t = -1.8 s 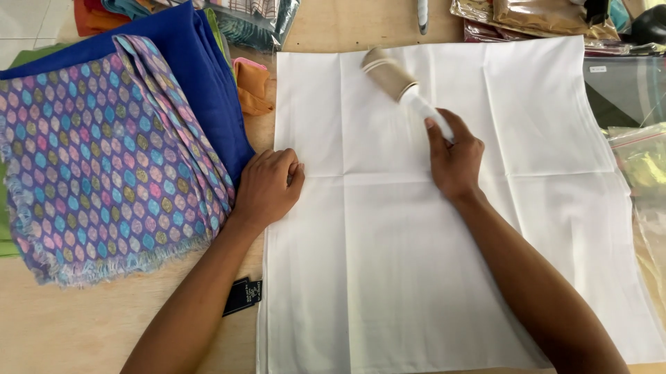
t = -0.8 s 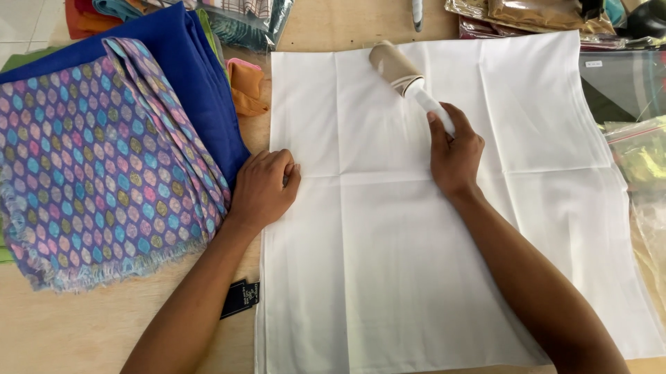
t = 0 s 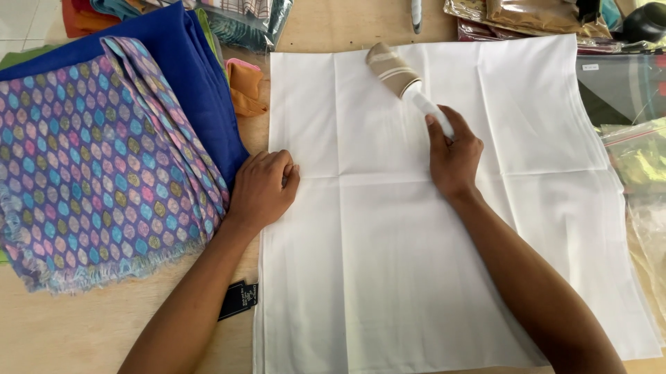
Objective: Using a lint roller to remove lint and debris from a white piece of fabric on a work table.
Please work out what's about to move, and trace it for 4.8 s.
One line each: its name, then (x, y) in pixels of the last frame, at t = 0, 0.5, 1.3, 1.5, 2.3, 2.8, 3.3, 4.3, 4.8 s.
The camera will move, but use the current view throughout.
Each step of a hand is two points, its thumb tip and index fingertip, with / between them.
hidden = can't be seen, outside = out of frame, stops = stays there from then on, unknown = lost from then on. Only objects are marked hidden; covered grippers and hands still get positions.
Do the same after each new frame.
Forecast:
lint roller with white handle: (405, 83) (385, 94) (377, 100) (399, 86) (404, 85) (394, 94) (388, 101) (406, 86) (388, 96)
right hand: (429, 119)/(434, 110) (421, 122)/(424, 115) (414, 127)/(418, 117) (424, 121)/(430, 114) (435, 115)/(435, 113) (434, 118)/(432, 117) (430, 117)/(430, 117) (435, 115)/(434, 114) (427, 118)/(425, 116)

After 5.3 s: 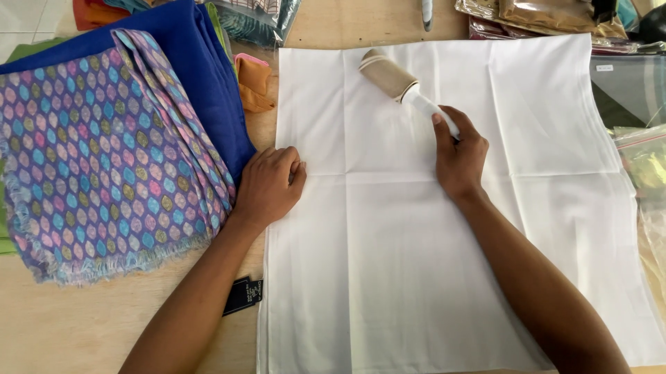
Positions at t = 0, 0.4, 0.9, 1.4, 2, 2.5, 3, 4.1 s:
lint roller with white handle: (403, 87) (397, 91) (384, 98) (375, 106) (373, 50) (362, 75) (367, 85) (374, 66)
left hand: (302, 166)/(291, 178) (301, 166)/(291, 178) (302, 166)/(291, 177) (291, 161)/(284, 169) stops
right hand: (437, 118)/(436, 113) (434, 119)/(432, 113) (426, 126)/(426, 117) (413, 125)/(424, 121) (397, 72)/(414, 85) (392, 73)/(420, 100) (420, 73)/(426, 104) (430, 70)/(423, 101)

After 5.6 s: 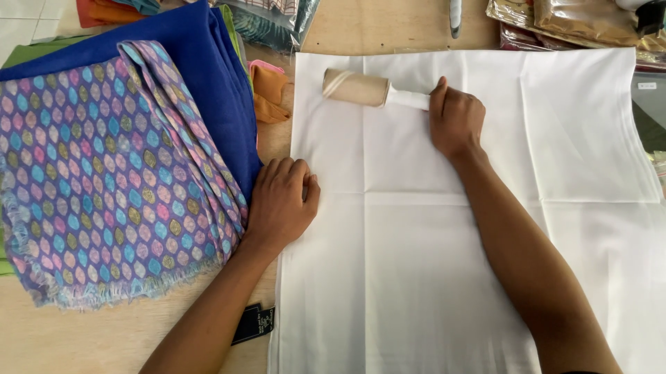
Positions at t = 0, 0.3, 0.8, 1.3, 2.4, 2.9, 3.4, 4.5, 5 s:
lint roller with white handle: (378, 92) (379, 126) (380, 128) (370, 113) (358, 83) (360, 84) (379, 64) (384, 251) (366, 302)
right hand: (444, 83)/(441, 122) (437, 90)/(434, 124) (439, 87)/(431, 121) (402, 103)/(420, 114) (398, 100)/(407, 89) (401, 97)/(413, 96) (430, 74)/(434, 92) (434, 256)/(450, 254) (415, 322)/(436, 305)

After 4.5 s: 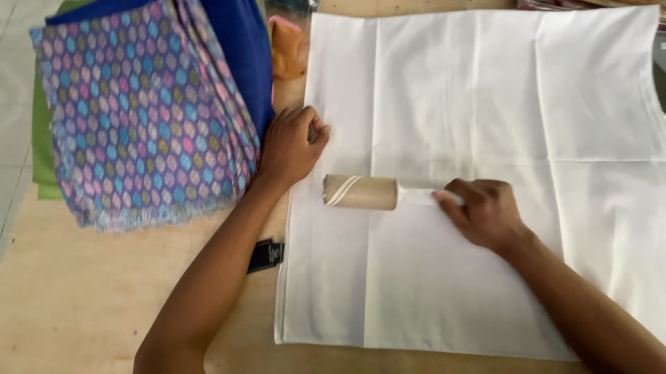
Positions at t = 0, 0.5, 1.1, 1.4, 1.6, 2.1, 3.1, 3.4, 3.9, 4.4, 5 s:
lint roller with white handle: (387, 194) (367, 234) (365, 303) (374, 254) (369, 286) (370, 285) (374, 259) (371, 298) (370, 301) (365, 304) (376, 248)
right hand: (434, 198)/(451, 198) (411, 252)/(433, 239) (411, 296)/(438, 277) (414, 272)/(444, 266) (413, 289)/(440, 273) (414, 291)/(439, 275) (417, 278)/(450, 268) (416, 298)/(447, 282) (414, 300)/(441, 282) (411, 303)/(439, 285) (420, 272)/(447, 262)

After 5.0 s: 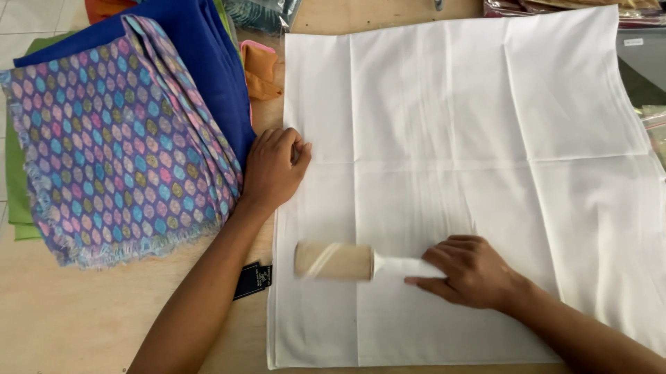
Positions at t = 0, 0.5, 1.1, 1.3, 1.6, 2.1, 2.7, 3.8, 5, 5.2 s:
lint roller with white handle: (363, 264) (365, 259) (374, 224) (350, 337) (376, 233) (379, 255) (396, 289) (384, 267) (376, 264) (370, 259)
right hand: (408, 285)/(434, 273) (408, 280)/(427, 268) (409, 263)/(432, 257) (396, 329)/(422, 309) (412, 266)/(437, 263) (419, 275)/(450, 270) (435, 289)/(474, 270) (423, 270)/(472, 272) (418, 273)/(443, 267) (416, 275)/(440, 270)

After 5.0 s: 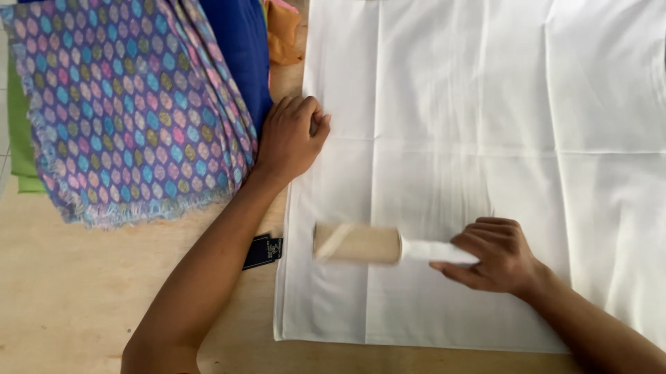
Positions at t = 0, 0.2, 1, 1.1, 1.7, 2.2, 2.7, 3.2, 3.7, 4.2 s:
lint roller with white handle: (390, 246) (385, 241) (384, 229) (379, 244) (373, 284) (371, 289) (371, 295) (372, 291) (369, 301) (371, 301)
right hand: (434, 259)/(460, 255) (432, 261)/(456, 257) (428, 257)/(456, 252) (424, 266)/(448, 257) (423, 292)/(453, 279) (422, 295)/(452, 280) (423, 301)/(452, 285) (423, 298)/(451, 281) (420, 305)/(451, 289) (422, 303)/(448, 286)

